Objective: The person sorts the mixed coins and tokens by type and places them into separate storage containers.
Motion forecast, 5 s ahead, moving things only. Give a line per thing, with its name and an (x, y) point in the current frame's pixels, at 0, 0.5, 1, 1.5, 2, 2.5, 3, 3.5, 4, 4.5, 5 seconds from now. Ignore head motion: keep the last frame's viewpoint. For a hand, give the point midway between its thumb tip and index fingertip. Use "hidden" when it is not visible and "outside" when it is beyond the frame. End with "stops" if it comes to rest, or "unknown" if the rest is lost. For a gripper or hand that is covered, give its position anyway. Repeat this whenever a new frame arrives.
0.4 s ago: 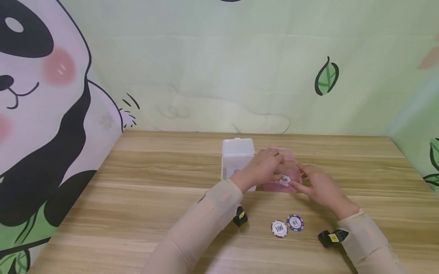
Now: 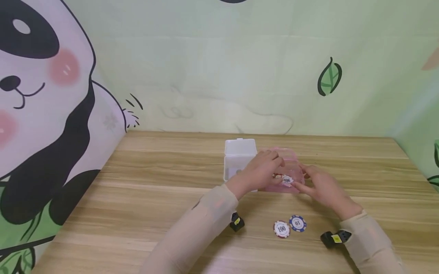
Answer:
white 100 poker chip: (282, 228) (282, 228) (282, 228) (282, 228) (282, 230) (282, 229) (282, 229) (281, 228) (279, 223) (279, 216) (277, 205)
left hand: (275, 170) (272, 175) (272, 191) (272, 209) (274, 222) (275, 224) (275, 223) (273, 222) (272, 217) (271, 211) (270, 201)

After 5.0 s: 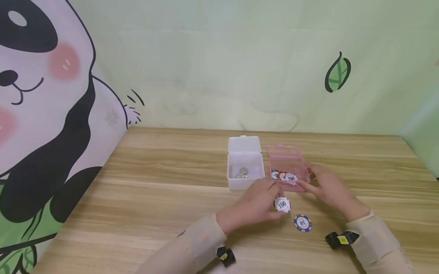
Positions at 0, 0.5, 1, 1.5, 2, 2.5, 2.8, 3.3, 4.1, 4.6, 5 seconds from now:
white 100 poker chip: (282, 205) (283, 195) (284, 177) (285, 167) (285, 169) (283, 171) (283, 173) (281, 172) stops
left hand: (275, 200) (275, 190) (275, 174) (278, 166) (277, 167) (279, 167) (282, 170) (285, 184) (287, 203) (289, 208) (293, 214)

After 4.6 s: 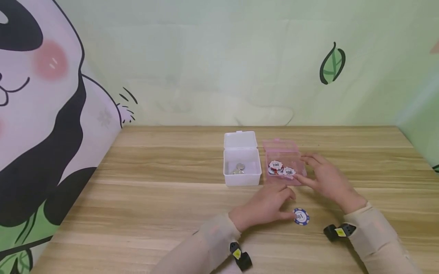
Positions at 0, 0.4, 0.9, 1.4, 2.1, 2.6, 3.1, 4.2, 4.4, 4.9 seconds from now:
blue 10 poker chip: (300, 216) (300, 216) (300, 217) (301, 217) (300, 217) (300, 217) (300, 217) (290, 198) (287, 193) (282, 179)
left hand: (287, 202) (290, 208) (290, 210) (290, 210) (290, 211) (290, 211) (290, 211) (281, 192) (278, 187) (273, 175)

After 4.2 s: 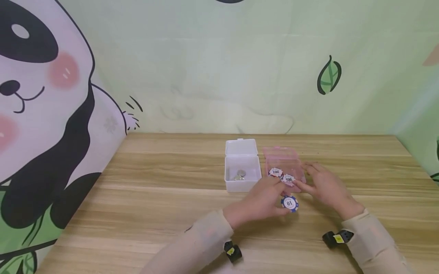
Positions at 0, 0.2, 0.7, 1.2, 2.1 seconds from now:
blue 10 poker chip: (289, 203) (286, 198) (282, 185) (282, 173) (281, 170)
left hand: (281, 198) (278, 192) (273, 181) (273, 171) (273, 168)

